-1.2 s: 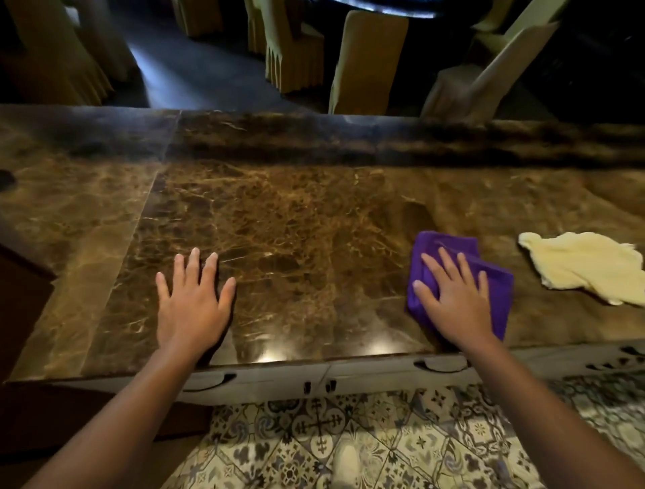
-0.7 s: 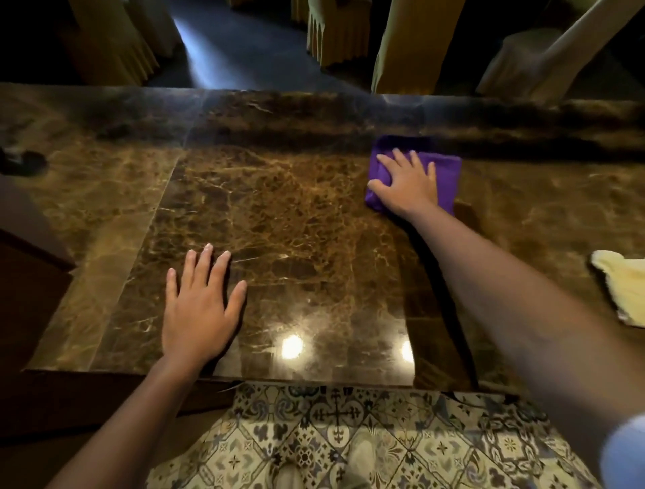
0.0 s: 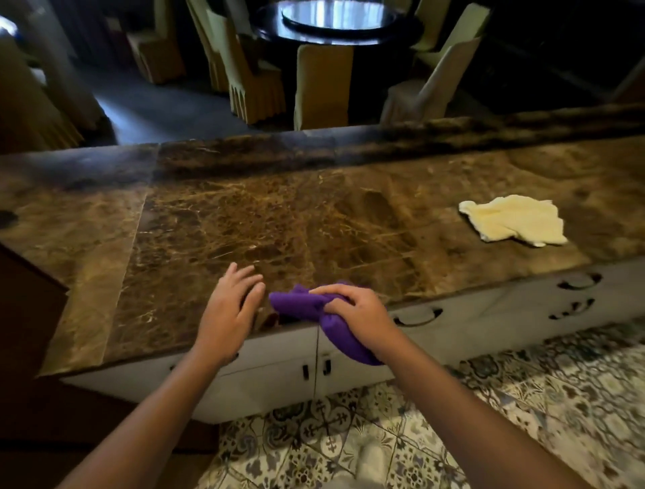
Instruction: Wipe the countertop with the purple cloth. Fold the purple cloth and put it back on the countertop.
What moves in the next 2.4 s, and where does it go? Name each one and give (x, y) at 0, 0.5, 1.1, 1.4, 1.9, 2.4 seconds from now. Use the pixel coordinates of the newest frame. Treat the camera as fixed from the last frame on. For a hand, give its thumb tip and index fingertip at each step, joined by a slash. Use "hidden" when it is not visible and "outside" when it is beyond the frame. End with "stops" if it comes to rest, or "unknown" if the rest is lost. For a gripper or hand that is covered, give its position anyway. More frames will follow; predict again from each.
purple cloth: (333, 318) (506, 375) outside outside outside (639, 214)
left hand: (258, 285)/(262, 278) (491, 356)/(475, 358) outside outside outside (618, 201)/(618, 208)
right hand: (326, 307)/(310, 296) (534, 346)/(511, 322) outside outside outside outside

